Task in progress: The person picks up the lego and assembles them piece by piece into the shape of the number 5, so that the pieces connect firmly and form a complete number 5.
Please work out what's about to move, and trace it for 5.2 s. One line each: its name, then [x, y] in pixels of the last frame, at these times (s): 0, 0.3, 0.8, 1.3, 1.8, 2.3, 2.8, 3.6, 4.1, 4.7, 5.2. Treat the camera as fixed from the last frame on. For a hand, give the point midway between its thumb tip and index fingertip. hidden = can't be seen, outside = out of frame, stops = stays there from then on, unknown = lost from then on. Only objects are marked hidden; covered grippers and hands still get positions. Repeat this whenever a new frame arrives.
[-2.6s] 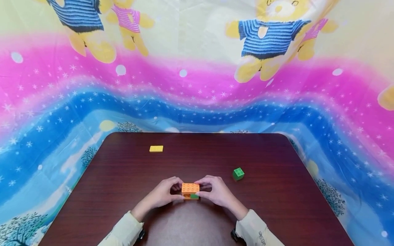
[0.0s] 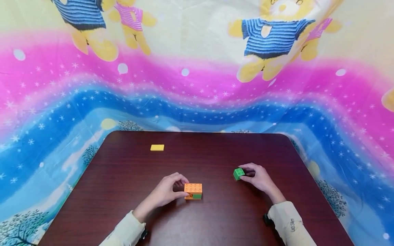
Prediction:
green square lego brick: [239, 174] [239, 173] [236, 173] [229, 172] [220, 174] [209, 178] [200, 180] [192, 183] stops
right hand: [242, 173] [242, 173] [240, 173] [233, 172] [223, 175] [212, 179] [201, 181] [193, 184] [192, 185] [192, 185] [203, 185]

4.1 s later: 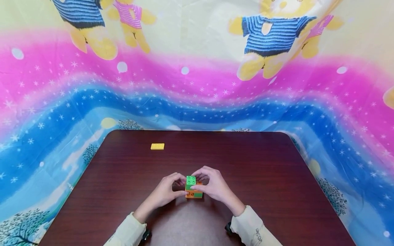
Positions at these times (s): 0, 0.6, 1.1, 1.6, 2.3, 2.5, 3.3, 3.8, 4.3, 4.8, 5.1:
right hand: [192, 184] [192, 184] [203, 184] [202, 189] stops

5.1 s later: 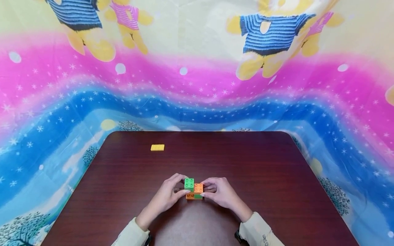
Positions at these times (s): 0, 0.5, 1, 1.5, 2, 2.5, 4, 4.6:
flat yellow lego plate: [158, 147] [158, 147] [158, 147] [158, 147] [158, 147] [158, 148] [164, 148] [169, 148]
left hand: [192, 187] [192, 187] [192, 187] [183, 180] [169, 158] [160, 146] [162, 150] [168, 149]

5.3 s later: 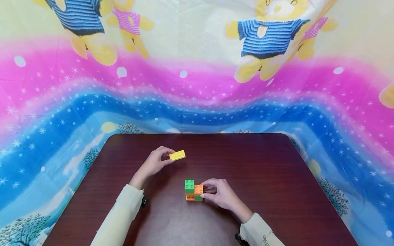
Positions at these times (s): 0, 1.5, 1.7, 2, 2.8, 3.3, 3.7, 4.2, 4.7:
flat yellow lego plate: [177, 155] [192, 176] [194, 178] [195, 180] stops
left hand: [176, 157] [190, 179] [191, 181] [192, 183] stops

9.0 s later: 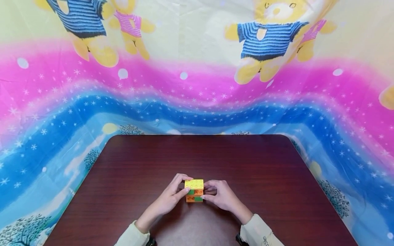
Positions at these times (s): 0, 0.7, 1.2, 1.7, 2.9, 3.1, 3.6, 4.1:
orange and green lego stack: [195, 196] [195, 196] [194, 195] [194, 194] [195, 188] stops
green square lego brick: [191, 192] [191, 191] [191, 189] [191, 185] [191, 175] [191, 174] stops
flat yellow lego plate: [194, 184] [194, 184] [194, 181] [194, 177] [195, 167] stops
left hand: [193, 185] [193, 185] [194, 182] [193, 179] [194, 167] stops
right hand: [203, 194] [203, 193] [203, 191] [202, 188] [201, 187] [201, 187] [202, 185] [203, 183]

